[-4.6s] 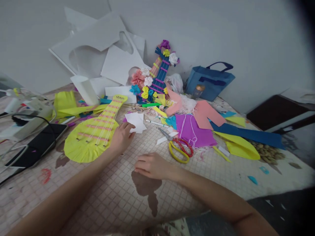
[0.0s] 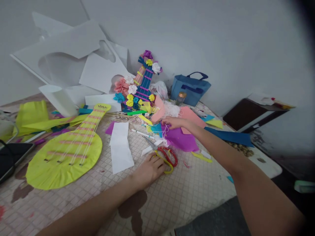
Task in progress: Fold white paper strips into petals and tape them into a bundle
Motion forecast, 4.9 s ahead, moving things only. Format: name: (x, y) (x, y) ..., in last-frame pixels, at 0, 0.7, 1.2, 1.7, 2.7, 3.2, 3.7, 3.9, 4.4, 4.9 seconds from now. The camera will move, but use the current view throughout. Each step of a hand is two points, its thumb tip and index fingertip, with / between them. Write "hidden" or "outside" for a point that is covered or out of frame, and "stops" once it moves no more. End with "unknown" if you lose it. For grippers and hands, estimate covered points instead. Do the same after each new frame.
white string: (165, 128) (178, 95) (175, 107) (173, 110) stops
large purple paper sheet: (181, 139) (181, 139) (181, 139) (190, 140) (206, 141) (201, 140) stops
small tape roll: hidden hidden hidden hidden hidden hidden (171, 126) (157, 126) (153, 130) (153, 130)
irregular white paper offcut: hidden hidden hidden hidden (165, 140) (165, 140) (165, 140) (165, 140) (164, 140) (169, 134)
left hand: (164, 171)/(164, 170) (164, 171)/(164, 170) (164, 171)/(164, 170) (165, 173)/(163, 171) (139, 174)/(143, 173) stops
right hand: (169, 129)/(164, 126) (191, 76)/(187, 78) (185, 105)/(186, 106) unknown

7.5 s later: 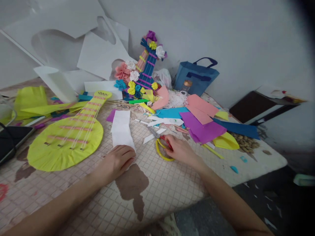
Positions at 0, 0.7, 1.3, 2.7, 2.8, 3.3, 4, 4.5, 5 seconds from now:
scissors with red and yellow handles: (161, 142) (164, 133) stops
white paper rectangle: (123, 140) (123, 140) (121, 139) (126, 147) (127, 145) (127, 150) stops
left hand: (133, 159)/(136, 158) (131, 158)/(135, 158) (124, 160)/(125, 148) (119, 163)/(126, 149) (120, 163)/(126, 153) (120, 165)/(125, 165) (127, 160)/(127, 162) stops
right hand: (168, 148)/(167, 142) (166, 135)/(168, 133) (135, 151)/(132, 153) (139, 156)/(139, 159) (140, 155)/(140, 157) (141, 162)/(137, 165) (135, 162)/(137, 163) (135, 161)/(137, 162) (135, 160)/(137, 162)

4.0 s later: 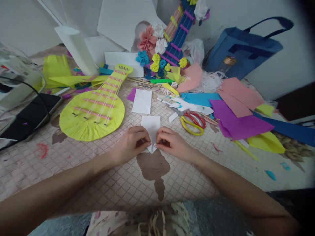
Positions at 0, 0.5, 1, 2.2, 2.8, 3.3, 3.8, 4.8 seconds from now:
left hand: (150, 143)/(149, 144) (150, 142)/(150, 144) (148, 141)/(149, 142) (149, 143)/(150, 144) (148, 142)/(149, 139) (147, 148)/(147, 151) (146, 146)/(146, 148) (147, 142)/(149, 143)

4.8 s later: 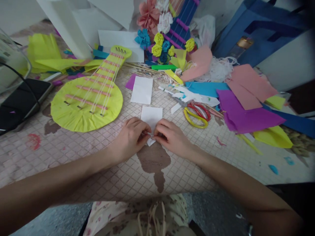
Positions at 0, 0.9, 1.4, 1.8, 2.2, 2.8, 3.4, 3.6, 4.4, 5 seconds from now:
left hand: (147, 135)/(149, 136) (149, 135)/(150, 138) (147, 143)/(151, 137) (146, 136)/(149, 137) (148, 138)/(149, 132) (146, 134)/(148, 134) (147, 135)/(147, 135) (146, 134)/(148, 134) (140, 128)/(140, 126) (146, 140)/(147, 140)
right hand: (154, 137)/(157, 138) (154, 137)/(156, 139) (152, 147)/(155, 138) (155, 138)/(156, 139) (155, 139)/(155, 139) (155, 137)/(155, 139) (151, 141)/(153, 137) (151, 142)/(154, 138) (149, 143)/(153, 137) (149, 145)/(154, 138)

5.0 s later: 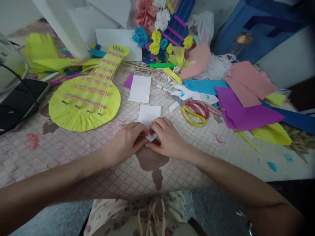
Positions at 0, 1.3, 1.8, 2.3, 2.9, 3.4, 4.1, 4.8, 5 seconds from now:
left hand: (144, 139)/(145, 138) (145, 139)/(146, 138) (147, 142)/(147, 138) (149, 140)/(146, 136) (148, 141)/(148, 136) (148, 140)/(148, 131) (147, 142)/(147, 131) (149, 144)/(147, 139) (148, 144)/(146, 139)
right hand: (147, 144)/(152, 136) (153, 134)/(156, 135) (153, 134)/(155, 136) (154, 136)/(156, 133) (157, 132)/(160, 127) (151, 134)/(155, 130) (149, 136)/(155, 129) (158, 123)/(161, 123) (162, 118)/(161, 116)

